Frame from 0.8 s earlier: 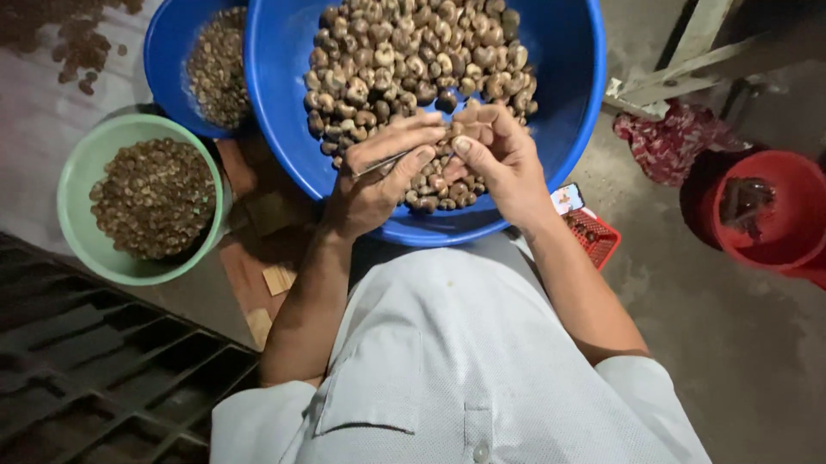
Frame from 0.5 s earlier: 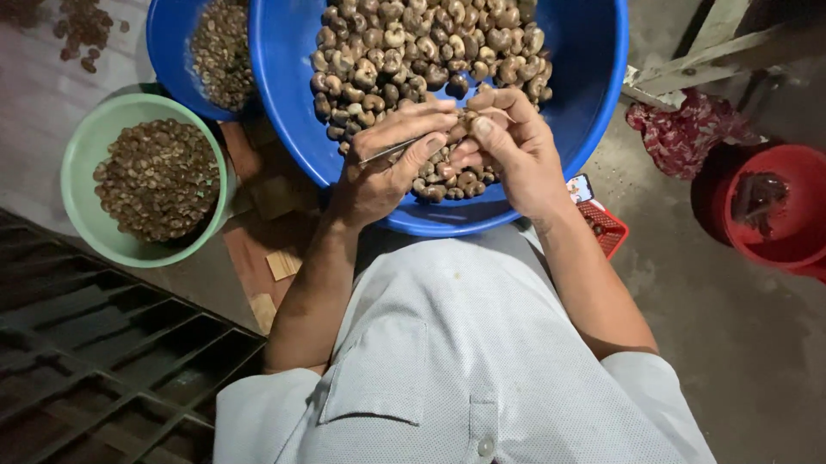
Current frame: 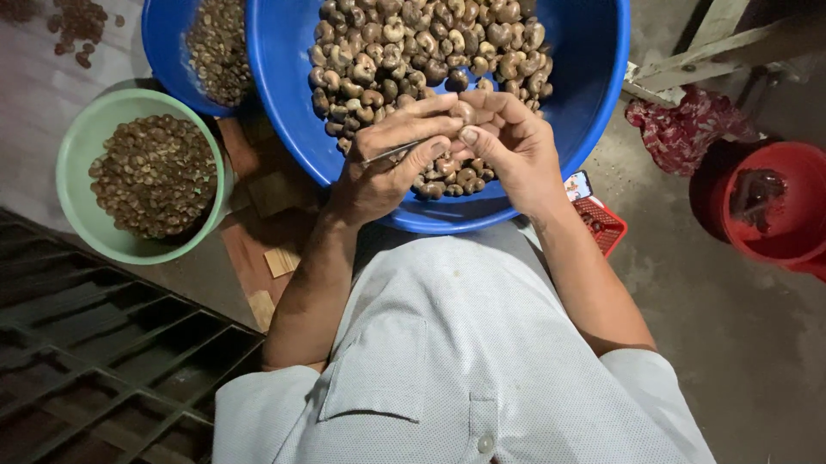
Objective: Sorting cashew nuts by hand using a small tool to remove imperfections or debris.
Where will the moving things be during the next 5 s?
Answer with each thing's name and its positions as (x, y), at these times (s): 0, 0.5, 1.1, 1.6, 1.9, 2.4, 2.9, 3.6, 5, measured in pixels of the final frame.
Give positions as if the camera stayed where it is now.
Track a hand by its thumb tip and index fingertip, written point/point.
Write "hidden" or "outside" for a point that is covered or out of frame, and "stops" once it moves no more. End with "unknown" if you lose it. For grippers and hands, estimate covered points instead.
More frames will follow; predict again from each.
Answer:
brown cashew nut: (461, 113) (462, 125) (640, 107) hidden hidden hidden hidden hidden hidden
brown cashew nut: hidden hidden hidden hidden hidden hidden (475, 85) (460, 121) (455, 126)
left hand: (441, 135)/(457, 118) (447, 139)/(459, 119) (439, 127)/(452, 114) (436, 130)/(447, 117) (437, 125)/(445, 108) (435, 131)/(442, 112) (425, 122)/(436, 102) (436, 138)/(449, 118) (440, 140)/(454, 123)
right hand: (464, 131)/(462, 100) (456, 140)/(461, 105) (652, 112)/(660, 102) (580, 234)/(588, 233) (655, 133)/(666, 122) (509, 72)/(503, 47) (488, 84)/(477, 83) (480, 133)/(462, 101) (458, 145)/(463, 114)

